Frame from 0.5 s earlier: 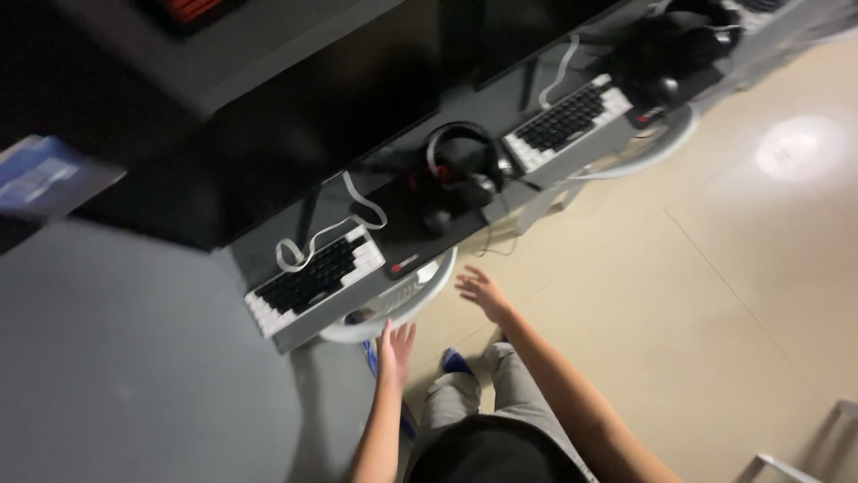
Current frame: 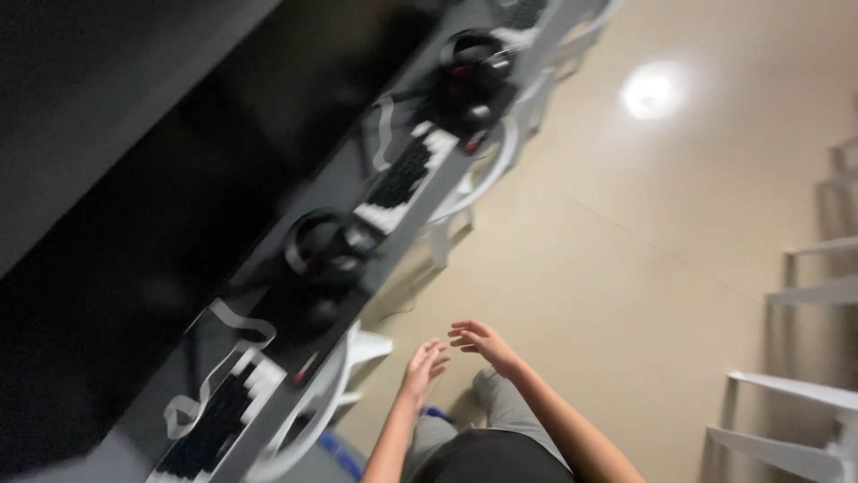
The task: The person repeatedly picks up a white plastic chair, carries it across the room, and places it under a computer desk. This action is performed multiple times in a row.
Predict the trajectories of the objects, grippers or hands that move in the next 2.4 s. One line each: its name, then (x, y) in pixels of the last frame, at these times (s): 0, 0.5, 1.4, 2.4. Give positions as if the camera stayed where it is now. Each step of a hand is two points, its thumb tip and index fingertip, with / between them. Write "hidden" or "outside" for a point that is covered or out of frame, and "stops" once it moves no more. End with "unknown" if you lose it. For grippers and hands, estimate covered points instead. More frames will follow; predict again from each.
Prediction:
left hand: (433, 349)/(438, 339) (538, 345)/(540, 335) (751, 374)/(746, 368) (720, 256)/(713, 253)
right hand: (463, 330)/(452, 324) (590, 358)/(579, 348) (810, 431)/(788, 412) (845, 311)/(828, 296)

